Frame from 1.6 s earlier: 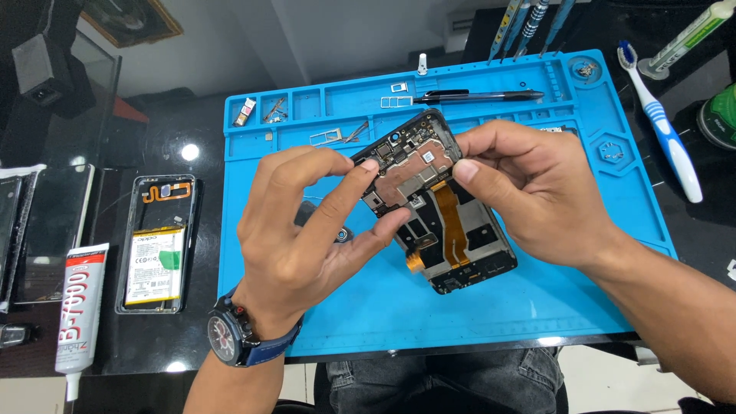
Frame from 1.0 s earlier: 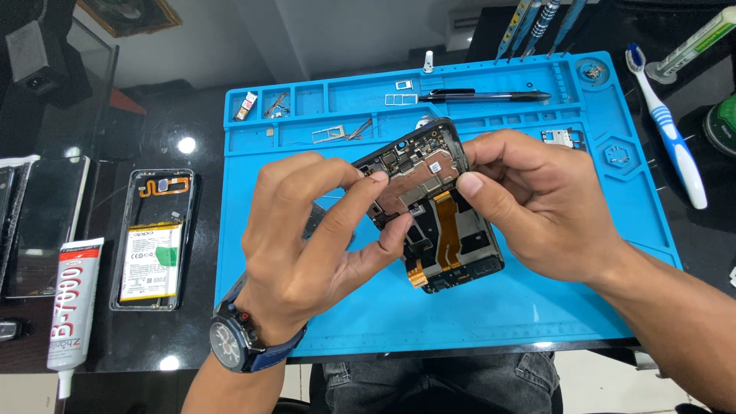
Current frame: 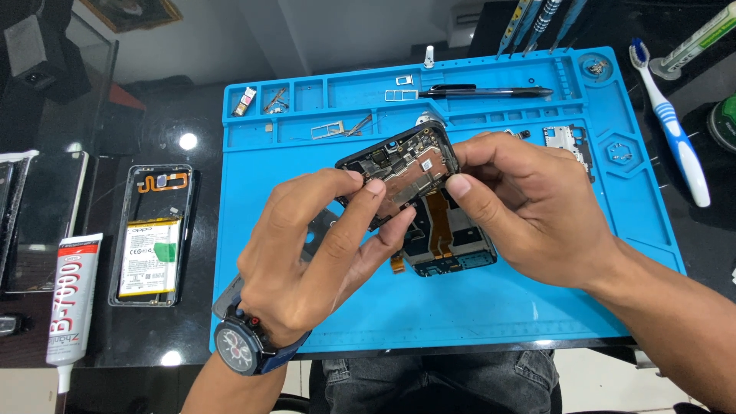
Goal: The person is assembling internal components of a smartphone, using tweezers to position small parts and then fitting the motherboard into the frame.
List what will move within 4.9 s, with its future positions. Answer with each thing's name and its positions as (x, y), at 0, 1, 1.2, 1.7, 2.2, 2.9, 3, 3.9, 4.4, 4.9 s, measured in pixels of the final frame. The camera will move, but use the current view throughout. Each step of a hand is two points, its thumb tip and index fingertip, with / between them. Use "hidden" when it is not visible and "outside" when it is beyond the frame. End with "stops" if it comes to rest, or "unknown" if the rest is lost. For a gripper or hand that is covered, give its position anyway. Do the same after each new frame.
opened smartphone frame with motherboard: (424, 205) (422, 209) (421, 212) (427, 216) (428, 218) (439, 225) (438, 229) (415, 245) (433, 244) (426, 271)
left hand: (403, 205)/(377, 186) (405, 206)/(377, 181) (409, 208)/(384, 185) (432, 232)/(414, 197) (386, 198)/(376, 160) (401, 203)/(398, 207) (400, 202)/(383, 220) (411, 213)/(410, 215) (410, 212)/(435, 188) (463, 231)/(465, 240)
right hand: (456, 181)/(439, 160) (464, 185)/(436, 156) (462, 181)/(438, 127) (471, 162)/(445, 160) (475, 162)/(440, 160) (479, 145)/(464, 176) (476, 148)/(471, 184) (438, 205)/(441, 204) (489, 155)/(473, 163) (533, 135)/(525, 113)

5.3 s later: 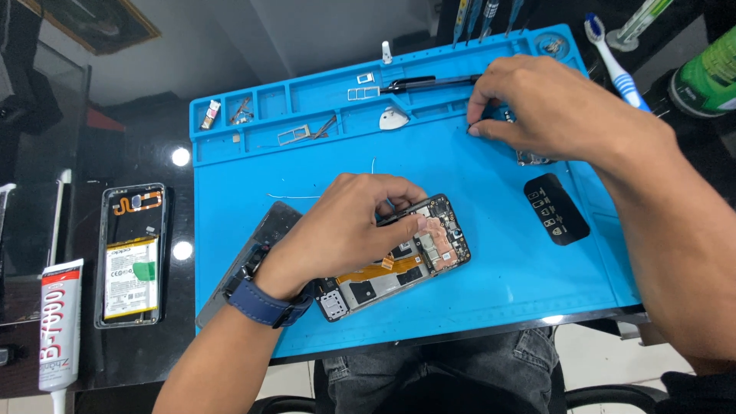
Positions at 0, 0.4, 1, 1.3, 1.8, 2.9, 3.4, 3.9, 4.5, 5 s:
opened smartphone frame with motherboard: (396, 256) (371, 245) (370, 243) (377, 243) (386, 230) (394, 236) stops
square black rear camera module: (471, 129) (410, 185) (402, 182) (403, 189) (402, 200) (408, 218) (412, 221) (410, 222) (407, 214) (414, 218)
left hand: (429, 222)/(430, 206) (399, 198)/(404, 192) (396, 198)/(400, 196) (395, 200)/(400, 199) (392, 213)/(398, 213) (395, 227)/(377, 229) (395, 232)/(379, 235) (396, 234)/(381, 236) (390, 227)/(375, 233) (392, 235)/(376, 238)
right hand: (478, 134)/(471, 117) (427, 190)/(419, 179) (412, 193)/(421, 177) (412, 196)/(403, 149) (413, 211)/(398, 159) (431, 235)/(427, 179) (434, 238)/(420, 186) (428, 232)/(413, 214) (425, 221)/(411, 191) (434, 218)/(420, 197)

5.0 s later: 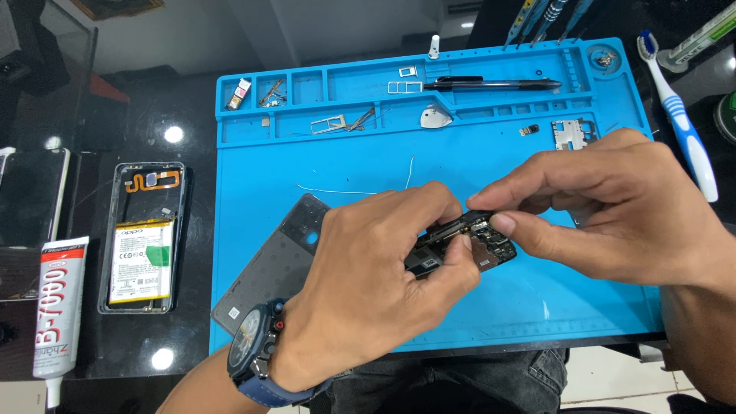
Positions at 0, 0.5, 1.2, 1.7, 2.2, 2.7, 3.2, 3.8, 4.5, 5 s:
opened smartphone frame with motherboard: (454, 246) (454, 243) (455, 247) (450, 239) (452, 239) (448, 237) (440, 236) (451, 247) (452, 254) (423, 206)
square black rear camera module: (483, 225) (481, 221) (484, 226) (476, 218) (477, 217) (472, 215) (466, 210) (468, 196) (468, 188) (402, 129)
left hand: (465, 243)/(442, 244) (464, 238)/(434, 241) (464, 241)/(440, 238) (463, 235)/(435, 236) (459, 232)/(436, 236) (457, 230)/(432, 235) (447, 222)/(435, 229) (462, 210)/(447, 219) (459, 202)/(456, 210) (396, 147)/(406, 155)
right hand: (498, 226)/(482, 203) (494, 223)/(480, 199) (497, 228)/(480, 200) (487, 221)/(481, 197) (489, 220)/(475, 195) (485, 212)/(474, 191) (475, 220)/(467, 182) (469, 206)/(467, 191) (464, 199)/(466, 186) (560, 116)/(558, 107)

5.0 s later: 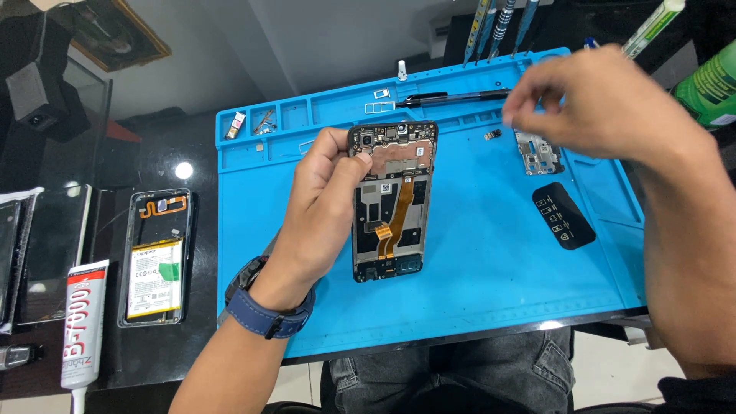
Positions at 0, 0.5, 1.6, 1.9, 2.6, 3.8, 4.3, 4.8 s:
opened smartphone frame with motherboard: (391, 202) (399, 203) (383, 212) (360, 206) outside outside outside outside
small front camera module with copper backing: (492, 135) (492, 137) (472, 195) (461, 194) stops
left hand: (362, 154)/(373, 160) (374, 159)/(384, 153) (395, 164)/(385, 147) (348, 145)/(340, 135) outside/(395, 397) outside/(483, 405) outside/(482, 405) outside/(484, 402)
right hand: (513, 118)/(512, 111) (501, 137)/(500, 133) (483, 184)/(462, 195) (475, 136)/(463, 113) unknown

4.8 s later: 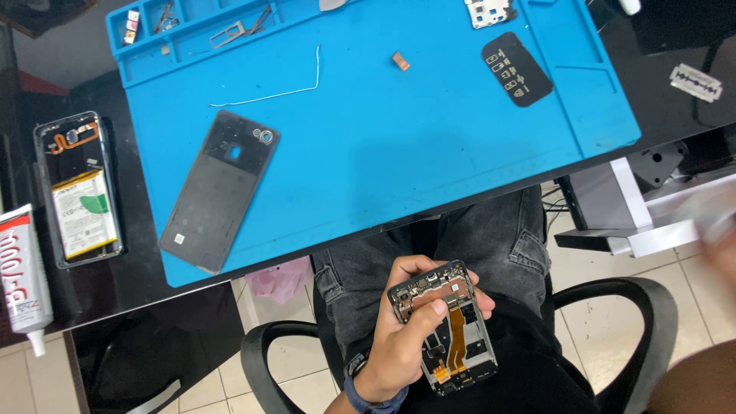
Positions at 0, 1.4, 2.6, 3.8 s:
opened smartphone frame with motherboard: (446, 329) (424, 314) (431, 327) (372, 314)
white tissue: hidden (445, 296) (463, 314) (476, 319)
left hand: (442, 298)/(439, 273) (433, 314)/(423, 300) (434, 318)/(434, 307) (436, 327)/(431, 327)

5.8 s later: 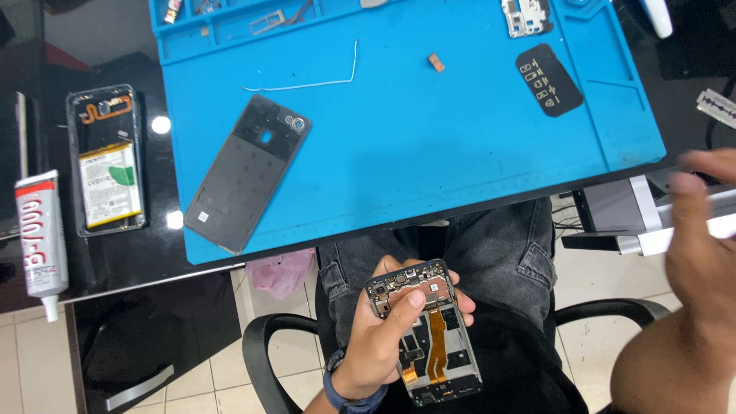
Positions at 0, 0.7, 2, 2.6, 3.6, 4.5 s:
opened smartphone frame with motherboard: (428, 334) (415, 339) (427, 318) stops
left hand: (419, 291)/(420, 292) (412, 307)/(411, 298) (438, 314)/(433, 298) (442, 319)/(433, 307) (437, 323)/(429, 316) (436, 320)/(430, 316)
right hand: (680, 176)/(683, 158) (447, 65)/(446, 66) (444, 297)/(444, 268) (441, 305)/(441, 291) (438, 314)/(439, 292) (439, 307)/(436, 296)

